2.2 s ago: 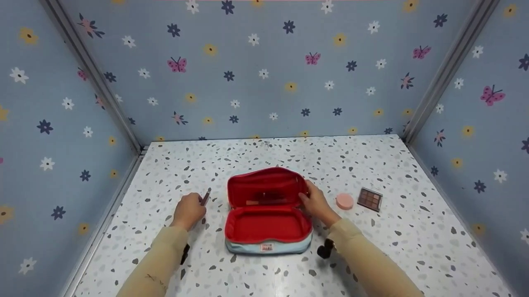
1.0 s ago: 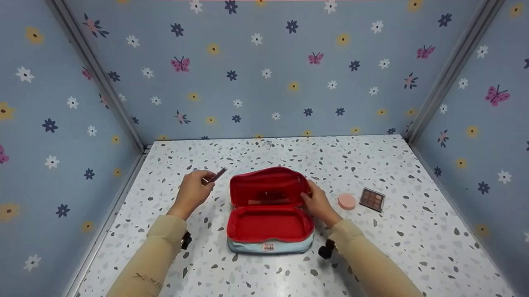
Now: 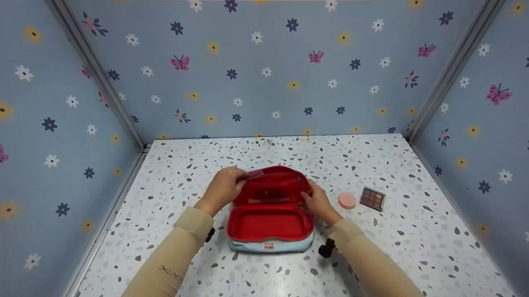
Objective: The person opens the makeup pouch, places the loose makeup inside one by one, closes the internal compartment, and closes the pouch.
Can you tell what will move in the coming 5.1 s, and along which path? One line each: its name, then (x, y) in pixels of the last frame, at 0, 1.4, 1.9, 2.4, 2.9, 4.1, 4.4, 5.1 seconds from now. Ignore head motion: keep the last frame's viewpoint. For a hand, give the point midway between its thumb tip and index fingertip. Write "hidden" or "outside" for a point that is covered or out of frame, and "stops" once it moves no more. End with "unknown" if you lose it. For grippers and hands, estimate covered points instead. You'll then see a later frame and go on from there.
slim lip gloss tube: (251, 176) hidden hidden hidden (267, 191) (259, 192) stops
left hand: (241, 174) (265, 178) (267, 181) (260, 182) (255, 184) (231, 178) (225, 180) (230, 182)

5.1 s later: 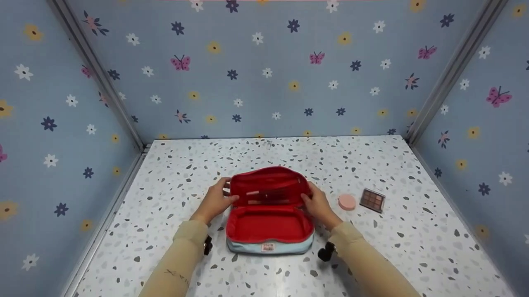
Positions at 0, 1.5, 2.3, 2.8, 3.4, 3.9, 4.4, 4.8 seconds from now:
round pink makeup puff: (346, 202) (346, 202) (346, 202) (346, 201) (346, 202) (338, 198) (329, 199) (320, 202)
right hand: (295, 187) (312, 185) (334, 188) (338, 192) (337, 194) (329, 192) (320, 195) (310, 198)

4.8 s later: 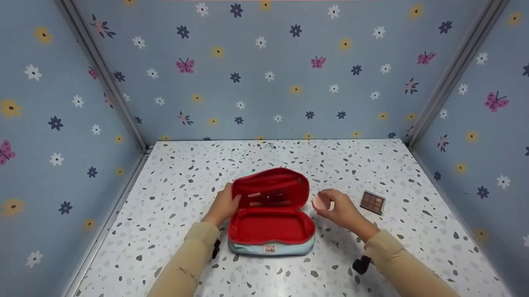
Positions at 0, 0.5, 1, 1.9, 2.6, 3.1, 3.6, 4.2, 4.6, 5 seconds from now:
round pink makeup puff: (321, 203) (309, 209) (297, 214) (274, 216) (259, 218) (256, 224) stops
right hand: (311, 199) (298, 206) (288, 211) (265, 212) (247, 214) (245, 222) (245, 224) (261, 210) (273, 205) (283, 202)

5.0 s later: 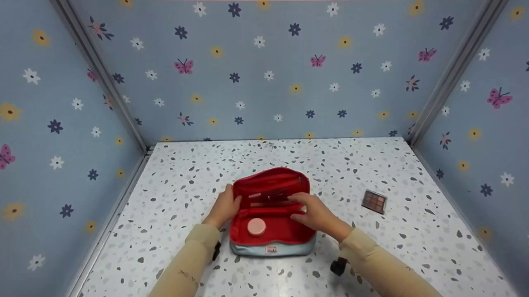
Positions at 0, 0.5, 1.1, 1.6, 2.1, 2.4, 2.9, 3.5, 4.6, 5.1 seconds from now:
square eyeshadow palette: (374, 201) (374, 201) (374, 201) (374, 201) (374, 201) (374, 201) (374, 201) (374, 201) (370, 200) (360, 198)
right hand: (284, 203) (291, 201) (301, 196) (313, 194) (326, 195) (337, 195) (352, 196) (365, 196) (363, 197) (356, 194)

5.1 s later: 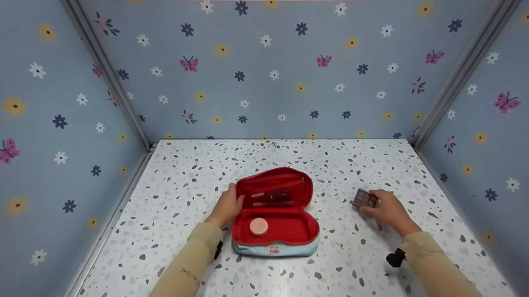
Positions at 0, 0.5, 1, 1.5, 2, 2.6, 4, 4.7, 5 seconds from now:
square eyeshadow palette: (365, 200) (354, 199) (346, 201) (336, 204) (327, 207) (313, 212) (291, 226) stops
right hand: (359, 196) (348, 196) (339, 197) (330, 201) (320, 205) (306, 211) (282, 224) (284, 228) (284, 230)

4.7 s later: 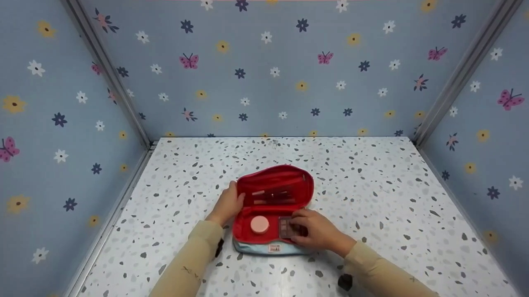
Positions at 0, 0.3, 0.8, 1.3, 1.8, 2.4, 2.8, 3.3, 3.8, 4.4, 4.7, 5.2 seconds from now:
light blue makeup pouch with red lining: (276, 210) (276, 210) (275, 209) (276, 211) (276, 213) (276, 220) (276, 223) (276, 226) (278, 224) (283, 217) stops
left hand: (237, 186) (238, 185) (238, 185) (239, 180) (238, 180) (238, 196) (241, 197) (241, 211) (244, 212) (257, 205) (272, 204) (280, 207)
right hand: (285, 226) (285, 228) (294, 215) (308, 190) (305, 175) (298, 185) (302, 191) (301, 210) (302, 214) (306, 195) (303, 188) (295, 187)

